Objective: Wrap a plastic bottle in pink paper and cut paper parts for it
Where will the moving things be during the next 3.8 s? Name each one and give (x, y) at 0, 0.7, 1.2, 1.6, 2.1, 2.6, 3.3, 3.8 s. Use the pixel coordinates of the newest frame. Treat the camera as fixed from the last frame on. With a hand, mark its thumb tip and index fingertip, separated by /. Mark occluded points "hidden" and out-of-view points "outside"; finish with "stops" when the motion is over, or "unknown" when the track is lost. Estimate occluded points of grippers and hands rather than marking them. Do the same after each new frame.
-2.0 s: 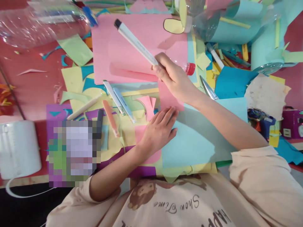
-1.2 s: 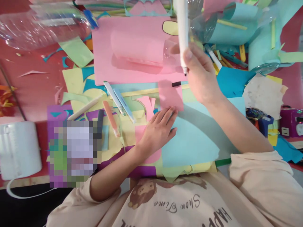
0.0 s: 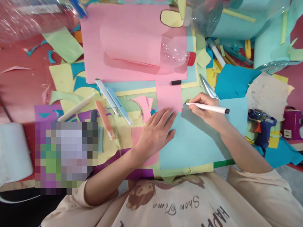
white marker with black ends: (208, 108) (202, 101) (196, 94) (193, 117) (206, 108) (198, 116) (188, 118) (138, 90)
black marker cap: (176, 83) (176, 83) (183, 93) (175, 117) (167, 109) (171, 116) (161, 112) (116, 91)
light blue paper sheet: (201, 134) (201, 134) (201, 134) (201, 134) (201, 134) (201, 134) (201, 134) (201, 140)
left hand: (173, 128)/(178, 114) (173, 127)/(176, 115) (171, 120)/(175, 114) (171, 119)/(174, 113) (164, 111)/(166, 107) (169, 119)/(173, 114) (153, 112)/(159, 107) (158, 115)/(164, 109)
right hand: (189, 107)/(191, 107) (189, 99)/(183, 91) (184, 97)/(187, 94) (177, 119)/(185, 110) (200, 102)/(195, 105) (189, 114)/(187, 113) (181, 126)/(177, 111) (198, 109)/(195, 104)

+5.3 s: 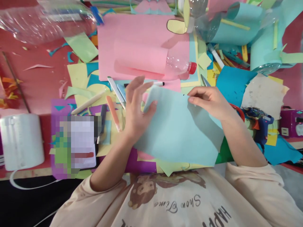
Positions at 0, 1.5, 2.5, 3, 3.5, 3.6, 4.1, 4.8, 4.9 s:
light blue paper sheet: (180, 127) (183, 144) (181, 137) (180, 138) (181, 139) (181, 139) (181, 136) (183, 147) (183, 145)
left hand: (159, 102)/(156, 86) (171, 108)/(172, 111) (161, 101)/(151, 112) (161, 101)/(152, 112) (156, 101)/(150, 113) (155, 101)/(150, 114) (157, 100)/(148, 115) (170, 110)/(158, 121) (170, 110)/(161, 122)
right hand: (187, 99)/(188, 103) (179, 111)/(177, 110) (182, 105)/(185, 108) (182, 105)/(185, 109) (182, 105)/(186, 110) (182, 105)/(186, 111) (183, 103)/(189, 108) (173, 107)/(177, 114) (175, 105)/(180, 112)

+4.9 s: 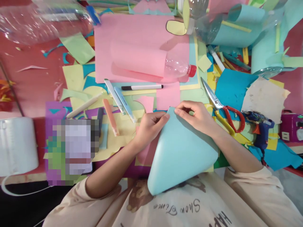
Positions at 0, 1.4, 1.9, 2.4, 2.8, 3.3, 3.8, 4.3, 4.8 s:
light blue paper sheet: (182, 151) (199, 121) (216, 95) (205, 87) (193, 79) (190, 78) (192, 82) (185, 91) (187, 91)
left hand: (169, 115)/(159, 126) (161, 112)/(160, 117) (156, 108)/(156, 113) (157, 105)/(163, 103) (167, 112)/(169, 93) (169, 118)/(171, 98) (175, 125)/(170, 93) (158, 108)/(170, 104) (156, 105)/(161, 104)
right hand: (174, 110)/(179, 116) (227, 75)/(224, 82) (258, 63)/(255, 70) unknown

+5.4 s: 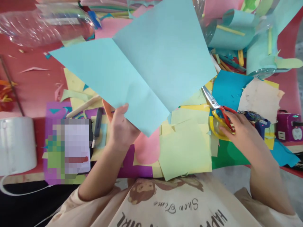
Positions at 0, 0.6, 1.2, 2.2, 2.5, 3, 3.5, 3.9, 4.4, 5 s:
light blue paper sheet: (149, 66) (152, 68) (142, 64) (145, 68) (140, 65) (141, 64) (142, 63) (144, 64) (145, 64) (152, 68)
scissors with red and yellow handles: (217, 108) (217, 108) (254, 103) (215, 130) (204, 138) (197, 135) stops
left hand: (129, 102)/(134, 94) (133, 104)/(133, 93) (125, 102)/(130, 93) (126, 103)/(128, 92) (124, 103)/(122, 89) (126, 107)/(120, 91) (125, 107)/(123, 92) (126, 107)/(128, 93) (128, 107)/(131, 93) (132, 110)/(133, 96)
right hand: (220, 124)/(223, 110) (219, 121)/(222, 107) (251, 129)/(246, 116) unknown

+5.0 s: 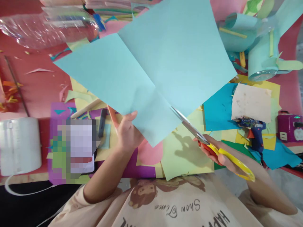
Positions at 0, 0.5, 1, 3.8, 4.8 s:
light blue paper sheet: (156, 69) (157, 68) (160, 71) (169, 91) (170, 94)
left hand: (137, 110)/(137, 97) (135, 111)/(137, 99) (140, 113)/(140, 99) (154, 113)/(147, 115) (158, 118)/(155, 110)

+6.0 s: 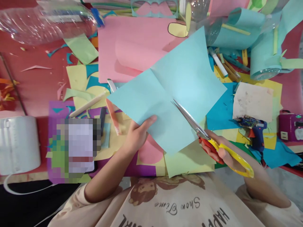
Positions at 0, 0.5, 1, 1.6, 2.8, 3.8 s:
light blue paper sheet: (171, 94) (175, 98) (175, 99) (176, 98) (178, 104) (182, 105)
left hand: (156, 116)/(154, 108) (159, 120)/(158, 115) (159, 119)/(157, 112) (159, 119)/(160, 113) (156, 114)/(154, 105) (160, 117)/(161, 115)

